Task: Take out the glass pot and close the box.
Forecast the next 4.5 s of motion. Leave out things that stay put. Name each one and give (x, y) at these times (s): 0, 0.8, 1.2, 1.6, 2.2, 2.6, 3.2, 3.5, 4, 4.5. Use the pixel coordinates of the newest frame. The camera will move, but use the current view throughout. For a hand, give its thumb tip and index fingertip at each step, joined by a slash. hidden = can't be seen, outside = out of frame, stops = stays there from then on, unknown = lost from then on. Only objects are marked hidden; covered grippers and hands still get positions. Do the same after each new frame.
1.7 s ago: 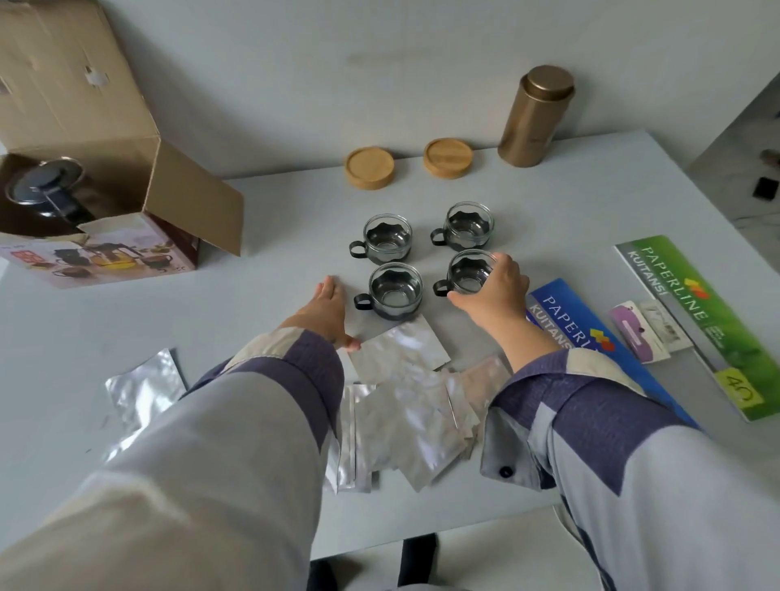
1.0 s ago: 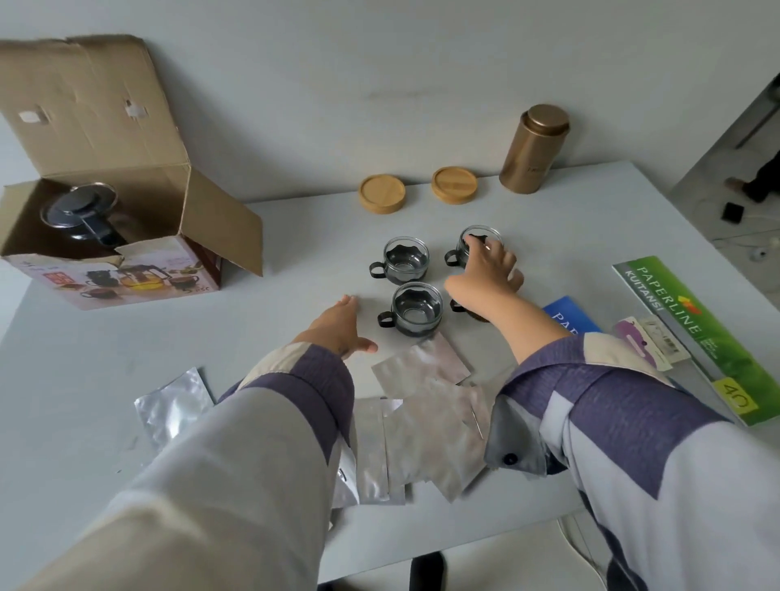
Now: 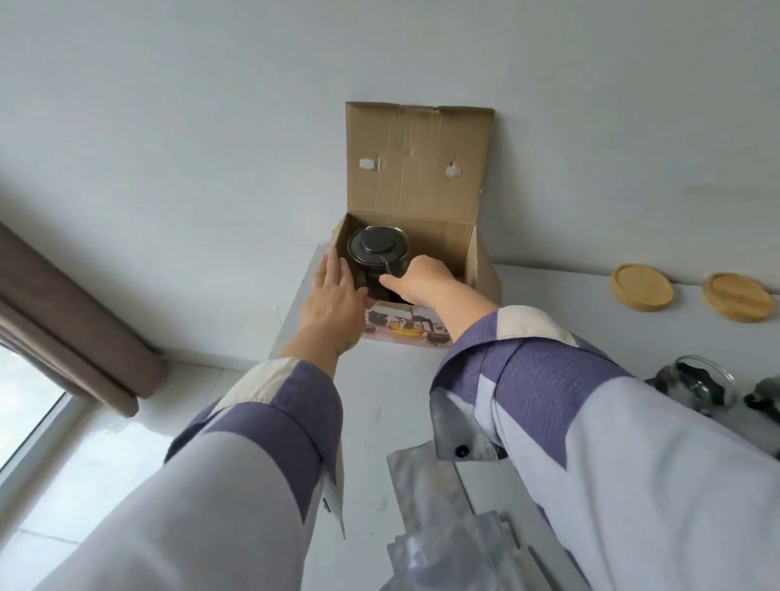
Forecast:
red cardboard tea set box: (408, 283) (405, 283) (401, 282) (398, 286) (402, 285) (365, 293) (359, 290) (369, 290) (381, 292) (374, 288)
glass teapot with black lid and handle: (379, 256) (487, 204) (564, 255) (555, 280) stops
left hand: (360, 280)/(341, 254) (362, 287)/(345, 264) (356, 289)/(351, 271) (355, 283)/(339, 261) (340, 278)/(325, 242) (287, 290)/(254, 264) (292, 251)/(288, 224) (315, 265)/(309, 238) (308, 266)/(305, 240) (322, 279)/(283, 241)
right hand: (381, 273)/(404, 284) (515, 200)/(519, 220) (575, 262)/(584, 274) (563, 292)/(571, 305) (505, 313)/(503, 317) (448, 311)/(460, 319) (401, 286)/(400, 275) (416, 284)/(411, 269) (426, 197)/(454, 178) (419, 271)/(445, 211)

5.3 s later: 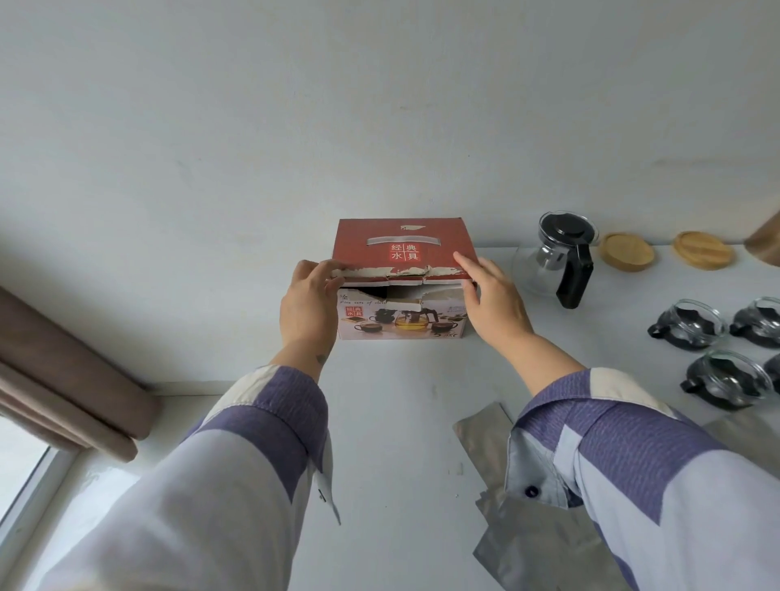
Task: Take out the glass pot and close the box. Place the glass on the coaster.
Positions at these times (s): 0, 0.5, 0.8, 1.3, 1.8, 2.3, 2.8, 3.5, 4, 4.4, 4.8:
red cardboard tea set box: (402, 278) (402, 278) (401, 278) (402, 279) (401, 279) (401, 279) (401, 278) (402, 276) (402, 262) (399, 246) (398, 245)
left hand: (335, 273)/(344, 265) (338, 274)/(341, 269) (339, 278)/(340, 276) (355, 287)/(358, 265) (355, 288)/(359, 267) (357, 288)/(360, 267) (355, 289)/(361, 269) (368, 297)/(337, 250) (353, 279)/(344, 257) (350, 256)/(346, 243) (373, 256)/(364, 205)
right hand: (469, 276)/(457, 248) (468, 281)/(457, 252) (462, 293)/(455, 260) (420, 332)/(416, 305) (416, 304)/(411, 289) (417, 303)/(409, 296) (420, 299)/(416, 299) (404, 283)/(415, 260) (445, 257)/(470, 250) (437, 237)/(459, 230) (487, 260)/(497, 257)

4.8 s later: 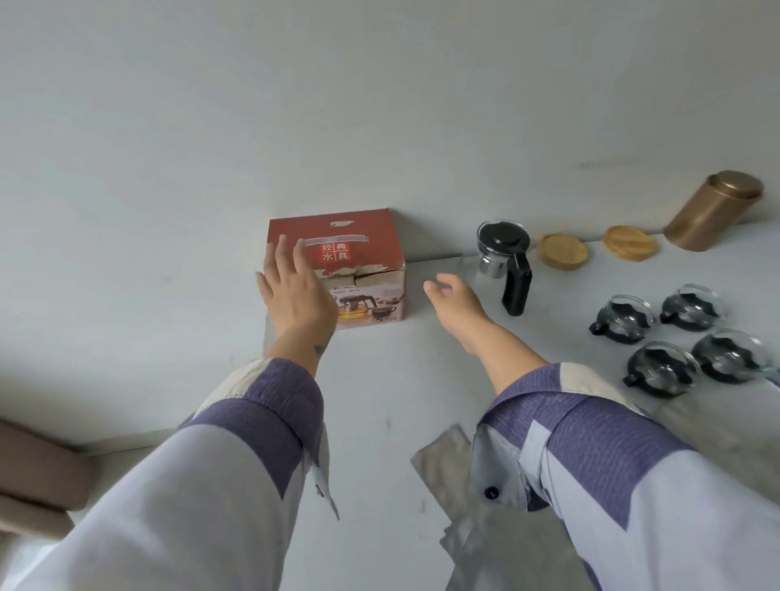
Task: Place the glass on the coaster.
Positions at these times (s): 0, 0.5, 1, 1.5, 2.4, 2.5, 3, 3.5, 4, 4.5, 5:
glass cup with black handle: (661, 369) (661, 369) (661, 369) (661, 369) (661, 369) (661, 369) (661, 369) (664, 368) (672, 367) (644, 266) (574, 240)
round bamboo coaster: (563, 250) (563, 250) (563, 250) (563, 248) (579, 284) (579, 284) (609, 285) stops
left hand: (307, 289)/(291, 236) (554, 336)/(557, 311) (587, 348)/(557, 290) (578, 356)/(548, 298) (574, 357)/(545, 297) (573, 357)/(545, 298) (581, 353)/(549, 298) (597, 373)/(568, 332) (596, 375)/(569, 334) (592, 336)/(561, 295) (587, 340)/(556, 298)
right hand: (428, 280)/(439, 273) (604, 298)/(589, 287) (599, 277)/(598, 259) (551, 262)/(572, 244) (576, 300)/(587, 273) (576, 301)/(587, 272) (643, 289)/(640, 267) (651, 392)/(689, 350) (659, 385)/(685, 355) (638, 281)/(653, 257) (566, 251)/(583, 233)

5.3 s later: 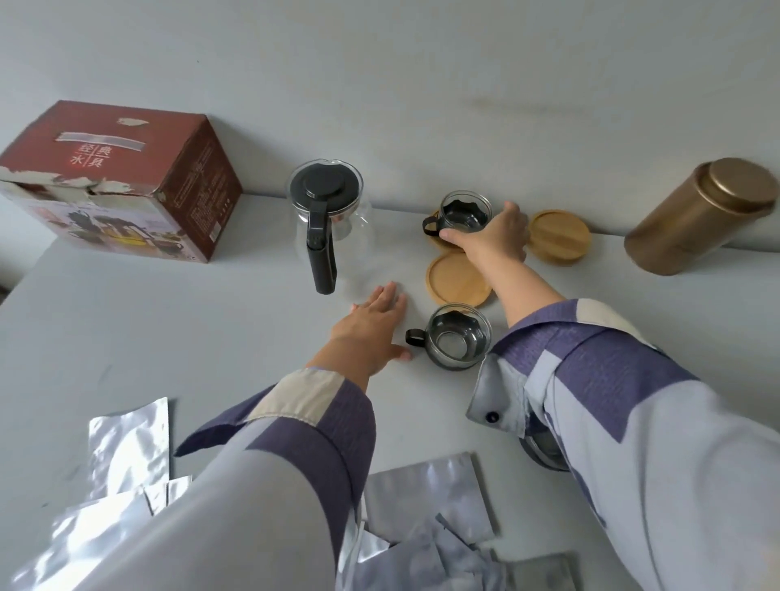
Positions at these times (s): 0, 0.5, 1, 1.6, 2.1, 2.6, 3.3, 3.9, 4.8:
glass cup with black handle: (457, 336) (453, 335) (456, 331) (464, 262) (462, 272) (459, 284) stops
round striped bamboo coaster: (559, 234) (559, 234) (559, 234) (559, 234) (559, 234) (559, 234) (567, 245) (588, 258) (585, 308)
left hand: (408, 350)/(402, 286) (406, 352)/(400, 286) (406, 349)/(399, 285) (405, 349)/(401, 286) (406, 350)/(401, 286) (403, 350)/(411, 302) (495, 414)/(497, 326) stops
right hand: (441, 228)/(505, 203) (435, 325)/(486, 277) (427, 355)/(480, 317) (439, 279)/(487, 248) (433, 298)/(500, 254) (487, 293)/(538, 245) (548, 264)/(597, 238) (561, 271)/(604, 244) (646, 355)/(642, 311)

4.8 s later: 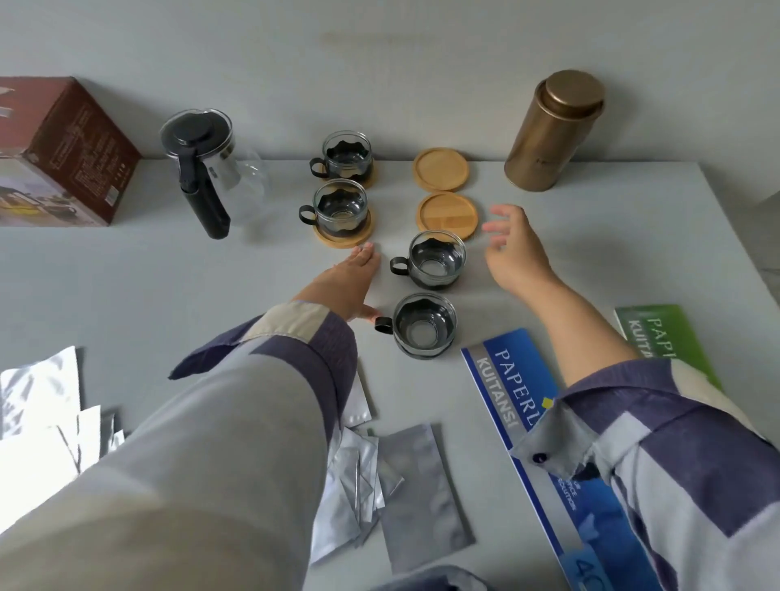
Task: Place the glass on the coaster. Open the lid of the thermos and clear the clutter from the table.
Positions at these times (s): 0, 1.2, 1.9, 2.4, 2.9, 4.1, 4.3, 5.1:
glass cup with black handle: (423, 324) (469, 236) (445, 155) stops
glass cup with black handle: (436, 258) (436, 258) (436, 258) (436, 258) (436, 260) (451, 203) (451, 208) (454, 209)
left hand: (378, 314)/(377, 243) (389, 280)/(375, 246) (388, 283)/(373, 248) (387, 284)/(374, 247) (388, 285)/(373, 249) (389, 283)/(374, 246) (389, 284)/(374, 247) (484, 172)/(470, 142)
right hand: (495, 244)/(493, 208) (450, 266)/(471, 221) (422, 169)/(450, 142) (452, 177)/(481, 147) (414, 292)/(465, 238) (424, 232)/(481, 185) (426, 241)/(479, 196) (594, 144)/(589, 124)

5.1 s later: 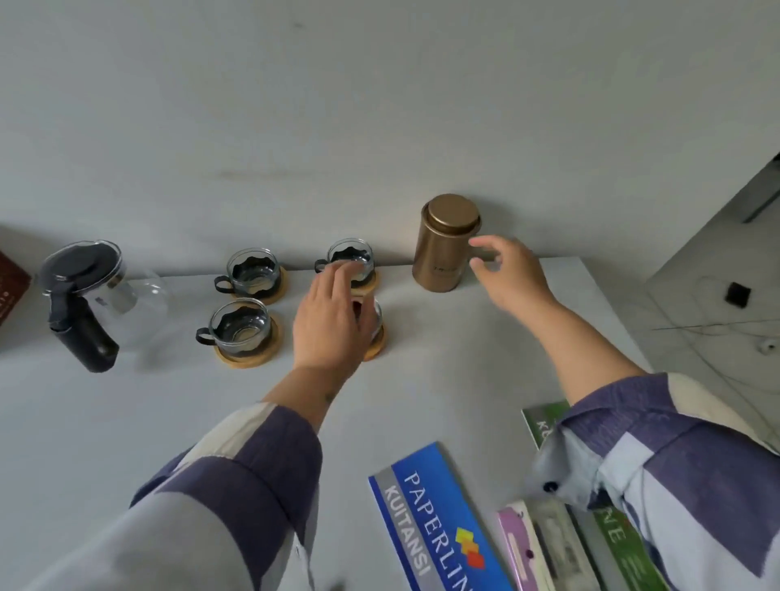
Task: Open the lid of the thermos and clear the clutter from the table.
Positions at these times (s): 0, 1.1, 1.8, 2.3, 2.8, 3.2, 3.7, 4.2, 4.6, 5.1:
gold thermos lid: (452, 213) (462, 203) (447, 323) stops
left hand: (370, 294)/(357, 265) (466, 259)/(420, 219) (451, 224)/(426, 208) (442, 217)/(404, 194) (221, 465)/(218, 408) outside/(152, 562) outside/(144, 580) outside/(92, 584) outside outside
right hand: (472, 259)/(468, 241) (448, 199)/(441, 180) (438, 335)/(453, 313) (433, 329)/(447, 308) (294, 505)/(322, 457) outside/(331, 577) outside/(254, 577) outside outside outside

